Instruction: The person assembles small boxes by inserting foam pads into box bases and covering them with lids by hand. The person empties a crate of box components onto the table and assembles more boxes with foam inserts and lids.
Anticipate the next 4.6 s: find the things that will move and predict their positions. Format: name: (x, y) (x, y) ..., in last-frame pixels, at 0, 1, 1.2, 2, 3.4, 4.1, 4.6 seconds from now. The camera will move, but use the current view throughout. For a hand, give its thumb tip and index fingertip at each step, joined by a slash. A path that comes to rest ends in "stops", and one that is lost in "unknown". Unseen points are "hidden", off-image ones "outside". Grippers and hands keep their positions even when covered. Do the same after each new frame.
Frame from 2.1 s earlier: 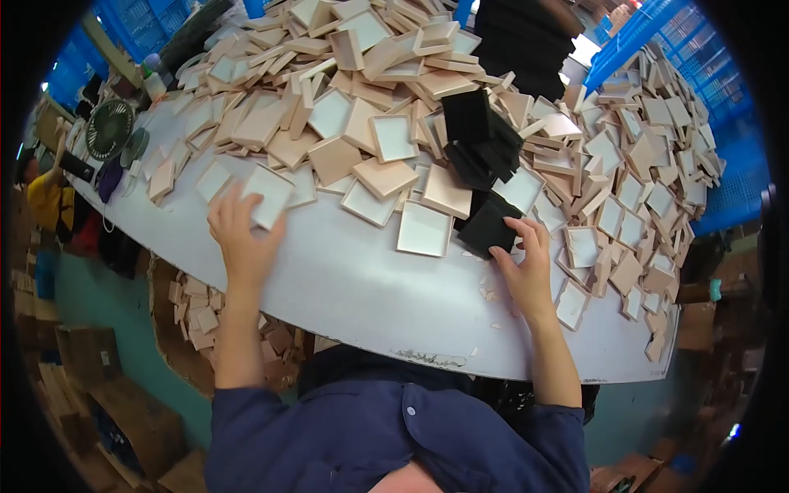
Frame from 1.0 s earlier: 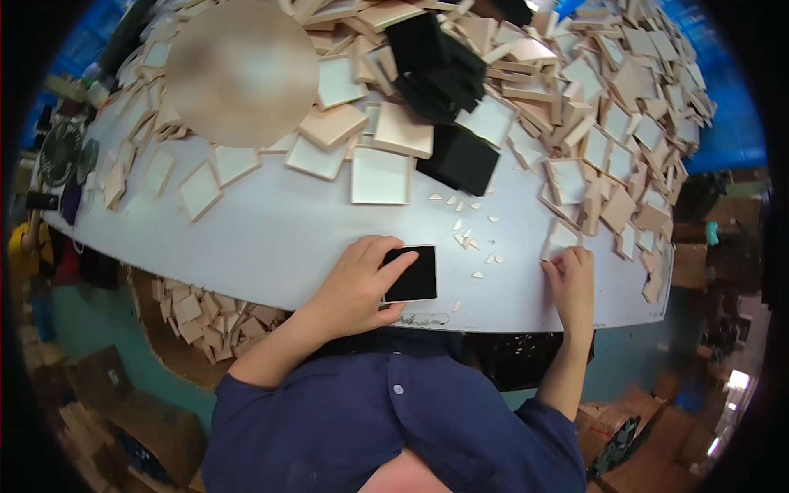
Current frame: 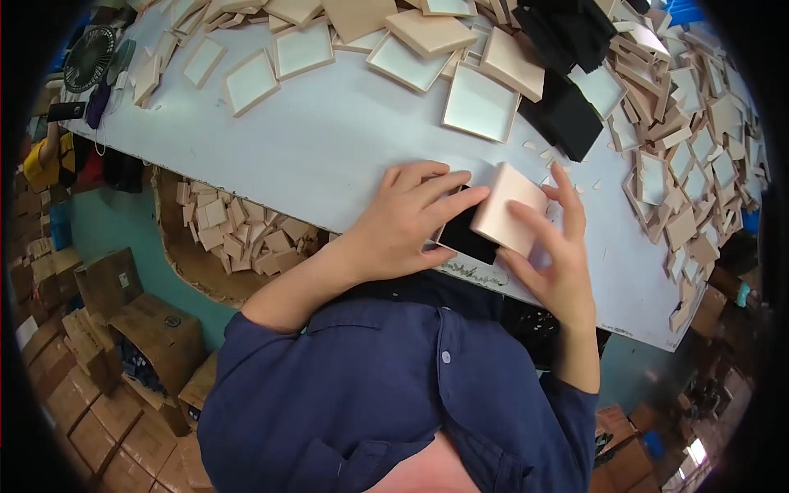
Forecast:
beige box lid: (509, 210) (487, 224) (487, 224) hidden hidden hidden hidden
shallow beige box base: (481, 104) (481, 104) (485, 108) (486, 232) hidden hidden hidden
black foam pad: (562, 115) (562, 115) (559, 113) (481, 233) hidden hidden hidden
beige box lid: (651, 179) (651, 179) (651, 179) (651, 179) (483, 233) (506, 252) hidden
shallow beige box base: (407, 62) (407, 62) (407, 62) (407, 62) (407, 62) (484, 217) (503, 243)
black foam pad: hidden hidden hidden (562, 117) (562, 117) (558, 116) (506, 245)
left hand: (445, 249)/(480, 190) (448, 152)/(456, 123) (452, 142)/(449, 127) (461, 264)/(493, 203) (453, 234)/(459, 161) (441, 251)/(452, 220) (456, 257)/(496, 198)
right hand: (503, 255)/(515, 207) (525, 215)/(534, 175) (573, 160)/(584, 138) (499, 223)/(501, 207) (486, 280)/(470, 230) (579, 157)/(583, 137) (525, 228)/(526, 212)

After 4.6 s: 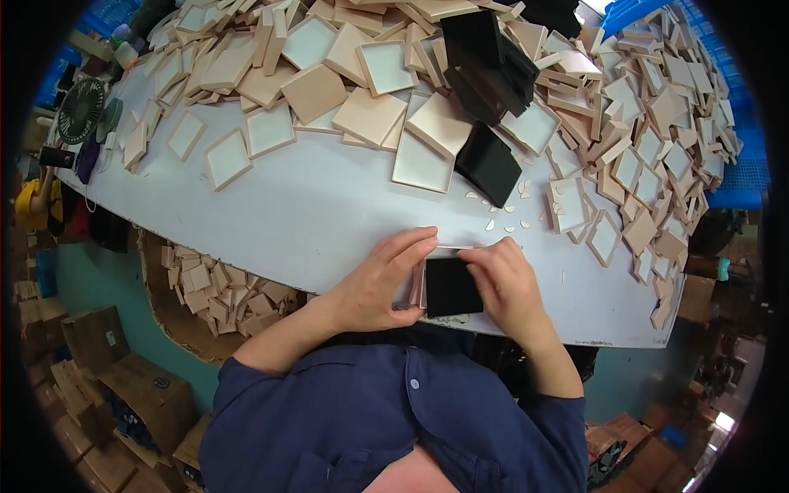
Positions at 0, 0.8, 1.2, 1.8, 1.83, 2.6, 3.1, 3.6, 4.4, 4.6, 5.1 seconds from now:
beige box lid: (566, 205) (567, 203) (558, 247) (488, 263) (475, 271) (452, 288) (450, 284) (449, 289) (449, 290) (449, 290) hidden
shallow beige box base: (423, 160) (423, 160) (423, 160) (423, 160) (423, 160) (423, 160) (423, 160) (423, 160) (423, 160) (416, 170) (450, 290)
black foam pad: (489, 164) (489, 164) (489, 164) (489, 164) (489, 164) (489, 164) (489, 164) (489, 164) (489, 164) (483, 158) (540, 193)
left hand: (415, 303)/(438, 248) (416, 306)/(451, 273) (416, 309)/(449, 279) (430, 317)/(449, 258) (430, 316)/(446, 253) (420, 313)/(453, 261) (424, 319)/(454, 261) (425, 314)/(451, 260) (405, 226)/(414, 194) (387, 196)/(387, 182) (419, 319)/(441, 267)
right hand: (471, 268)/(467, 255) (553, 226)/(569, 210) (584, 248)/(585, 232) (486, 309)/(496, 255) (480, 313)/(483, 263) (475, 327)/(451, 292) (473, 321)/(448, 287) (468, 322)/(447, 289) (499, 228)/(511, 190) (500, 198)/(508, 180) (559, 191)/(561, 175)

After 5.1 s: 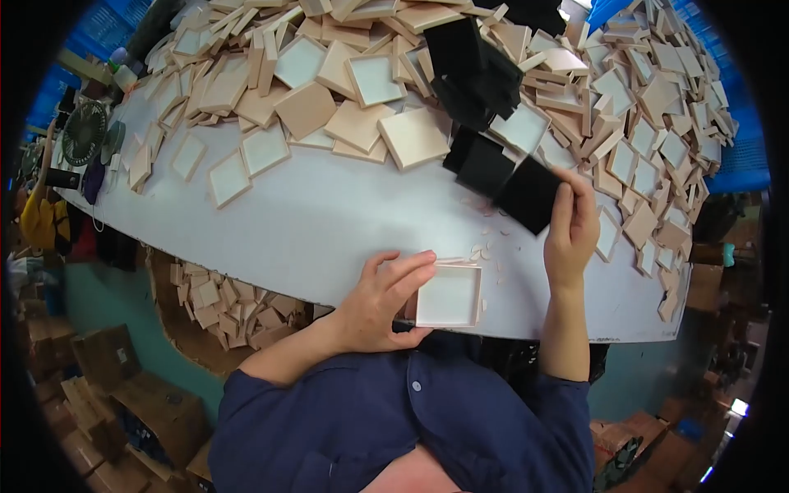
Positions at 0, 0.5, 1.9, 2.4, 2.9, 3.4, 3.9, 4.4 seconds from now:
black foam pad: (531, 194) (450, 297) hidden hidden hidden hidden hidden hidden
beige box lid: (572, 209) (572, 209) (449, 293) (447, 291) (450, 292) hidden hidden hidden
shallow beige box base: (413, 138) (413, 138) (413, 138) (413, 138) (394, 161) (446, 294) (457, 293) (453, 293)
black foam pad: (480, 161) (480, 161) (480, 161) (480, 161) (476, 157) (490, 276) (452, 294) (453, 294)
beige box lid: (605, 234) (605, 234) (605, 234) (605, 234) (605, 234) (605, 234) (605, 234) (555, 249)
left hand: (420, 324)/(436, 272) (421, 327)/(444, 296) (432, 324)/(432, 255) (434, 183)/(437, 115) (399, 191)/(419, 155) (436, 332)/(444, 270) (437, 333)/(457, 302) (431, 330)/(452, 283)
right hand: (550, 190)/(550, 174) (477, 280)/(484, 263) (456, 342)/(439, 291) (462, 333)/(441, 291) (508, 192)/(507, 179) (521, 255)/(520, 240) (499, 266)/(512, 246) (598, 244)/(581, 245)

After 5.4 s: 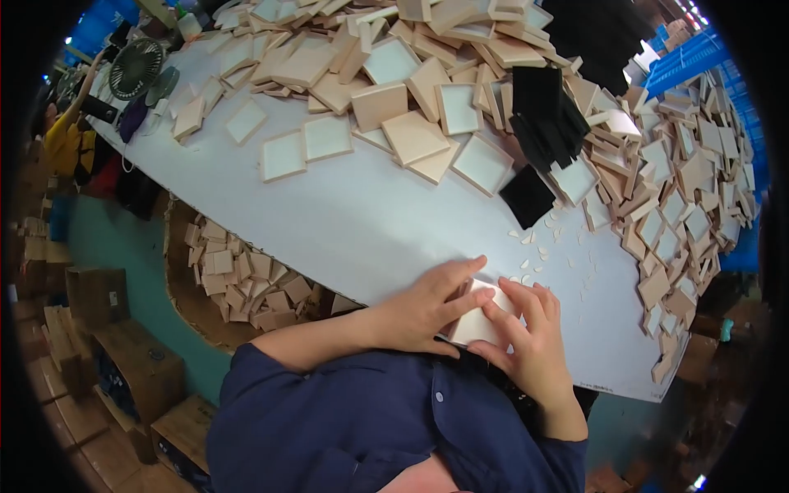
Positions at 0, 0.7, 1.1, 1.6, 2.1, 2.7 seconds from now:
beige box lid: (483, 314) (190, 252) hidden hidden hidden hidden
black foam pad: (528, 196) (528, 196) (532, 206) (533, 209) (530, 216) (532, 219)
shallow beige box base: (282, 155) (282, 155) (282, 155) (282, 155) (355, 283) (384, 280)
shallow beige box base: (327, 137) (327, 137) (327, 137) (327, 137) (393, 190) (419, 190)
shallow beige box base: (245, 121) (245, 121) (245, 121) (245, 121) (336, 221) (365, 208)
beige box half: (187, 118) (187, 118) (189, 118) hidden hidden (335, 153)
left hand: (457, 344)/(493, 293) (199, 276)/(170, 245) (199, 134)/(174, 120) (237, 108)/(229, 99) (347, 151)/(322, 110) (405, 297)/(408, 248)
right hand: (473, 348)/(490, 304) (528, 229)/(539, 197) (533, 230)/(534, 210) (532, 235)/(536, 215) (529, 247)/(533, 225) (649, 250)/(665, 241)

